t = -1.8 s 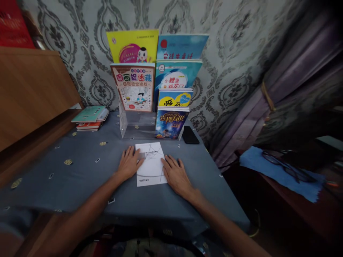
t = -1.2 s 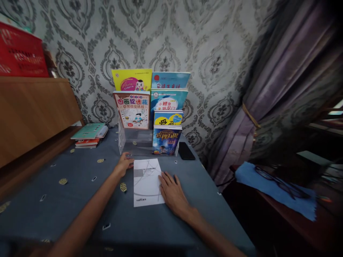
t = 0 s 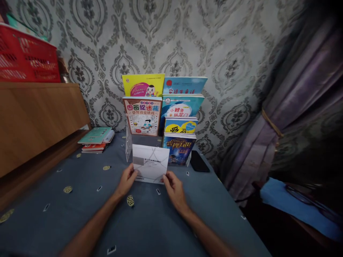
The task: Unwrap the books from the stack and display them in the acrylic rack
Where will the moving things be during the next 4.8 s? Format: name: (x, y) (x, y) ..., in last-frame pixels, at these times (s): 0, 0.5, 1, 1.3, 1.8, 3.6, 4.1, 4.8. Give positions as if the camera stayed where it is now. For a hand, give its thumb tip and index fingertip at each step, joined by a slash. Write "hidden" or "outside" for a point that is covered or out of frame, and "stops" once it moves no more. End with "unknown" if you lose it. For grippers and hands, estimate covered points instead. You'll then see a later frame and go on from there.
white booklet with grey line pattern: (150, 165) (150, 164) (149, 165) (149, 165) (146, 172) (142, 115) (143, 116) (143, 120)
left hand: (139, 169)/(142, 163) (139, 174)/(141, 166) (136, 169)/(138, 166) (134, 167)/(136, 168) (132, 168)/(135, 162) (128, 114)/(130, 115) (130, 117)/(132, 120) (131, 122)/(130, 120)
right hand: (163, 175)/(160, 178) (163, 176)/(160, 180) (165, 173)/(161, 171) (167, 171)/(162, 170) (164, 169)/(159, 165) (156, 117)/(151, 116) (155, 117)/(153, 113) (157, 119)/(155, 111)

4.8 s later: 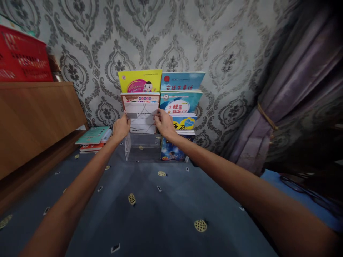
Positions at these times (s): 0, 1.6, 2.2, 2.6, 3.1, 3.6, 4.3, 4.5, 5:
teal paperback book: (93, 135) (93, 135) (94, 135) (94, 134) (92, 141) (93, 158) (97, 161) (96, 162) (99, 170)
left hand: (129, 120)/(129, 118) (113, 140)/(111, 140) (99, 143)/(94, 140) (96, 143)/(98, 140) (98, 152)/(100, 151) (101, 172)/(103, 172) (102, 155)/(99, 149) (102, 157)/(99, 150) (103, 164)/(104, 157)
right hand: (156, 116)/(153, 108) (116, 190)/(111, 190) unknown

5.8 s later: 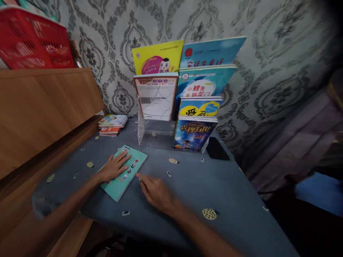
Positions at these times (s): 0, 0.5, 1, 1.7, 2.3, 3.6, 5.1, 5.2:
teal paperback book: (121, 171) (158, 178) (171, 179) (169, 181) (169, 172) (170, 173) (174, 181) (175, 181)
left hand: (127, 166)/(131, 156) (161, 177)/(171, 173) (175, 178)/(184, 180) (161, 175)/(164, 164) (161, 160)/(165, 157) (199, 198)/(205, 192) (160, 164)/(160, 163) (164, 162)/(166, 161)
right hand: (142, 184)/(133, 175) (149, 178)/(141, 168) (164, 163)/(160, 155) (176, 170)/(176, 161) (195, 171)/(191, 163) (196, 169)/(190, 164) (195, 169)/(191, 171) (196, 168)/(191, 167)

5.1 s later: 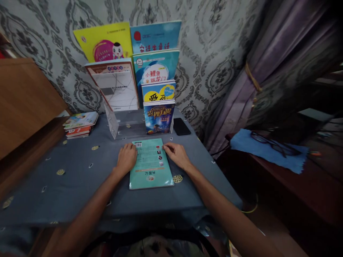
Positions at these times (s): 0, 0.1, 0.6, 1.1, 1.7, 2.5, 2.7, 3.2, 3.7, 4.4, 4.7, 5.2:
teal paperback book: (150, 162) (150, 162) (150, 162) (149, 162) (150, 162) (113, 164) (114, 165) (114, 163) (113, 163) (109, 164) stops
left hand: (136, 151)/(136, 150) (139, 149)/(141, 147) (156, 145)/(162, 141) (157, 146)/(163, 142) (165, 177)/(170, 174) (135, 153)/(129, 150) (134, 153)/(130, 149) (136, 151)/(132, 151) (134, 153)/(130, 154) (130, 158)/(129, 158) (127, 156)/(127, 157) (126, 154)/(126, 157)
right hand: (164, 147)/(162, 150) (165, 146)/(161, 147) (166, 143)/(163, 141) (166, 144)/(163, 140) (165, 144)/(163, 142) (131, 179)/(124, 180) (135, 162)/(131, 165) (145, 144)/(140, 140) (144, 147)/(139, 141) (141, 150)/(135, 145) (141, 151)/(135, 144) (141, 150)/(135, 141)

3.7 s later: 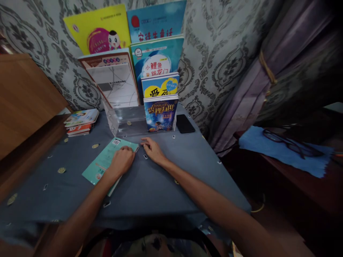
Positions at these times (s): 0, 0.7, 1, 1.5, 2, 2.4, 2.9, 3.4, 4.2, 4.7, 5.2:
teal paperback book: (112, 162) (108, 164) (107, 163) (107, 163) (107, 164) (108, 162) (107, 162) (108, 159) (107, 159) (104, 160) (107, 159)
left hand: (134, 152)/(130, 153) (129, 157)/(128, 157) (127, 155)/(127, 157) (125, 153)/(125, 156) (126, 156)/(128, 157) (111, 156)/(114, 154) (95, 164)/(94, 166) (111, 175)/(109, 167) (115, 173)/(119, 167) (115, 175)/(119, 168) (104, 159)/(104, 153)
right hand: (144, 145)/(139, 140) (141, 150)/(134, 144) (141, 150)/(135, 143) (141, 149)/(135, 140) (141, 151)/(132, 142) (137, 157)/(133, 156) (129, 149)/(126, 142) (128, 143)/(126, 138) (129, 151)/(124, 147) (125, 168)/(117, 161) (124, 173)/(118, 171)

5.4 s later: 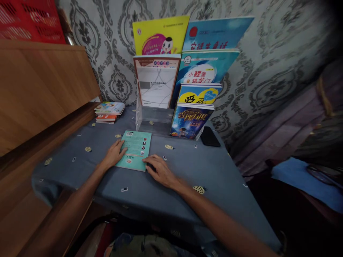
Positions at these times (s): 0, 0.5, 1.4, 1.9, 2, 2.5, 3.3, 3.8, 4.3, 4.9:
teal paperback book: (133, 149) (153, 157) (155, 156) (157, 155) (157, 153) (157, 153) (151, 162) (155, 175) (154, 179) (175, 139)
left hand: (126, 148)/(125, 141) (145, 156)/(142, 147) (157, 145)/(157, 140) (155, 148)/(158, 142) (154, 148)/(158, 143) (153, 149)/(156, 142) (153, 153)/(156, 147) (157, 166)/(163, 158) (150, 168)/(158, 174) (150, 124)/(158, 127)
right hand: (146, 166)/(141, 162) (161, 165)/(157, 158) (156, 166)/(155, 155) (158, 164)/(157, 158) (159, 155)/(157, 147) (158, 151)/(155, 143) (152, 191)/(154, 169) (165, 210)/(155, 187) (162, 216)/(159, 198) (203, 126)/(196, 138)

